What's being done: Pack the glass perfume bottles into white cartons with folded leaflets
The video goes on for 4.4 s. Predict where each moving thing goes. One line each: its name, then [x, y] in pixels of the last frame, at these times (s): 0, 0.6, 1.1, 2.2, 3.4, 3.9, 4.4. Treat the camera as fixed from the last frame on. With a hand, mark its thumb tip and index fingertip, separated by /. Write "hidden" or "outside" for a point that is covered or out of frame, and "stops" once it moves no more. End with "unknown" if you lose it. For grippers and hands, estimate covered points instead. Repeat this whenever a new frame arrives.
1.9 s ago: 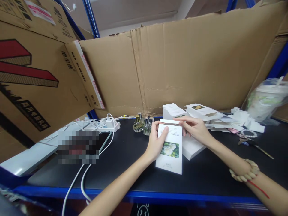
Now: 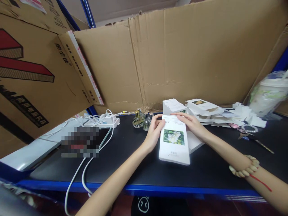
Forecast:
white carton with flower picture: [174, 139] [166, 137] [171, 146] [178, 145] [173, 134] [173, 135] [169, 128]
plain white cardboard liner: [194, 142] [194, 142] [200, 145] [221, 136] [187, 108] [175, 110] [167, 115]
left hand: [166, 119]/[163, 117] [160, 120]/[157, 117] [159, 131]/[162, 126] [176, 160]/[178, 137] [173, 137]/[168, 124] [174, 136]/[166, 126] [166, 125]/[165, 117]
right hand: [175, 117]/[168, 116] [181, 120]/[173, 111] [209, 148]/[183, 141] [212, 138]/[209, 117] [181, 109]/[191, 91] [169, 120]/[175, 96] [176, 121]/[170, 116]

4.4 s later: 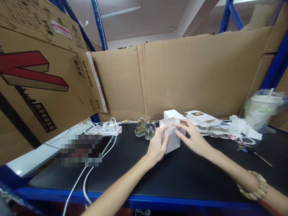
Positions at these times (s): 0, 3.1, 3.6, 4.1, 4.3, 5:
white carton with flower picture: [171, 137] hidden hidden [116, 124] [115, 126] [127, 118]
round glass perfume bottle: [140, 131] [142, 131] [141, 128] [140, 129] [140, 130] [146, 146]
right hand: [177, 131]/[171, 126] [142, 128]/[139, 128] [142, 126]/[139, 117] [143, 127]/[138, 124] [141, 128]/[137, 125] [150, 149]/[142, 145]

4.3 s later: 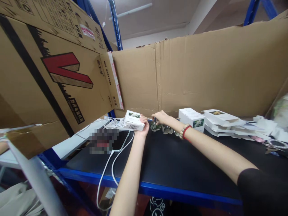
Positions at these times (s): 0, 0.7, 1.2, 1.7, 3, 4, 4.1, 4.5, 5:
white carton with flower picture: [134, 121] [146, 114] [178, 135] [182, 136] [184, 136] [187, 137] [188, 140] [190, 142] [187, 138]
round glass perfume bottle: [156, 126] [166, 141] [186, 119] [180, 125] [185, 138] hidden hidden hidden [186, 139]
silver perfume cap: hidden hidden [199, 114] hidden hidden hidden hidden hidden [196, 138]
left hand: [139, 118]/[140, 115] [136, 111]/[140, 111] [178, 128]/[171, 123] [181, 131]/[174, 125] [188, 147]/[177, 132] [184, 149]/[183, 142] [184, 150]/[181, 145] [185, 152]/[182, 145] [181, 146]/[184, 138]
right hand: [157, 125]/[152, 122] [169, 144]/[160, 140] [193, 120]/[187, 111] [183, 124]/[175, 119] [190, 140]/[184, 141] [189, 142]/[189, 140] [189, 150]/[188, 146] [192, 159]/[185, 151] [188, 144]/[188, 143]

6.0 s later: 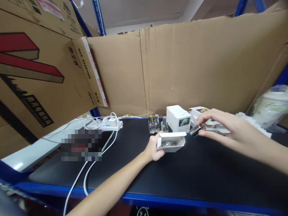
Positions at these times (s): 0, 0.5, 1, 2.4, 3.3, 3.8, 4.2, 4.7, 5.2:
white carton with flower picture: [171, 142] [174, 148] [180, 148] [175, 137] [170, 134] [170, 132] [168, 132] [170, 133] [172, 134]
round glass perfume bottle: [170, 145] [174, 151] hidden hidden hidden hidden hidden hidden [170, 137]
silver perfume cap: [195, 130] [195, 146] stops
left hand: [163, 151]/[167, 143] [163, 155]/[166, 145] [169, 157]/[178, 136] [168, 149]/[174, 132] [163, 138]/[162, 119] [176, 136]/[176, 133] [174, 135]/[170, 136] [180, 140]/[160, 120] [178, 144]/[162, 122]
right hand: [198, 134]/[196, 129] [199, 144]/[197, 142] [171, 169]/[169, 162] [167, 143]/[167, 150] [182, 128]/[183, 134] [174, 134]/[177, 142] [171, 138]/[167, 136] [171, 126]/[170, 127] [172, 134]/[171, 137]

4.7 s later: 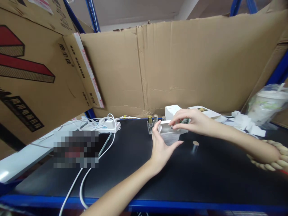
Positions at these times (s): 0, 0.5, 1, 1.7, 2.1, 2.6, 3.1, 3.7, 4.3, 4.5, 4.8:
silver perfume cap: [195, 146] [195, 146] [195, 146] [195, 146] [196, 147] [180, 121] [172, 128] [171, 129] [170, 130] [170, 129] hidden
left hand: [181, 141]/[159, 121] [178, 144]/[161, 123] [180, 153]/[165, 127] [177, 148]/[164, 124] [175, 145]/[161, 122] [172, 141]/[160, 121] [173, 142]/[161, 122] [173, 142]/[160, 122] [163, 133]/[159, 122] [160, 130]/[158, 122] [161, 131]/[163, 129]
right hand: [172, 127]/[170, 127] [173, 135]/[172, 138] [178, 137]/[178, 144] [178, 138]/[178, 142] [193, 142]/[188, 134] [185, 123]/[179, 120] [175, 131]/[169, 131] [173, 132]/[170, 135] [179, 129]/[172, 126] [181, 129]/[173, 124] [180, 132]/[173, 129]

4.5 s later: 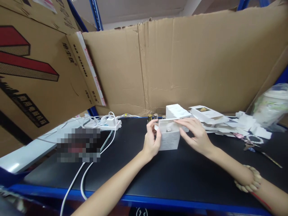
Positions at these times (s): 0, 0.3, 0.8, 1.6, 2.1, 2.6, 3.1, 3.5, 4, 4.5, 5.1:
white carton with flower picture: [169, 136] [170, 136] [170, 135] [172, 137] [173, 137] [172, 138] [173, 138] [173, 137] [174, 140] [181, 147] [185, 129]
left hand: [159, 129]/[157, 121] [160, 130]/[162, 128] [162, 133]/[172, 129] [166, 136]/[170, 131] [170, 134]/[171, 129] [167, 133]/[167, 129] [166, 130]/[168, 129] [170, 134]/[168, 125] [165, 129]/[166, 130] [161, 129]/[165, 134] [180, 147]/[178, 131]
right hand: [180, 128]/[172, 123] [179, 131]/[172, 129] [180, 126]/[180, 114] [177, 129]/[173, 128] [176, 131]/[173, 132] [178, 131]/[169, 127] [178, 129]/[170, 124] [178, 131]/[168, 129] [173, 148]/[169, 123] [181, 151]/[171, 131] [185, 132]/[186, 114]

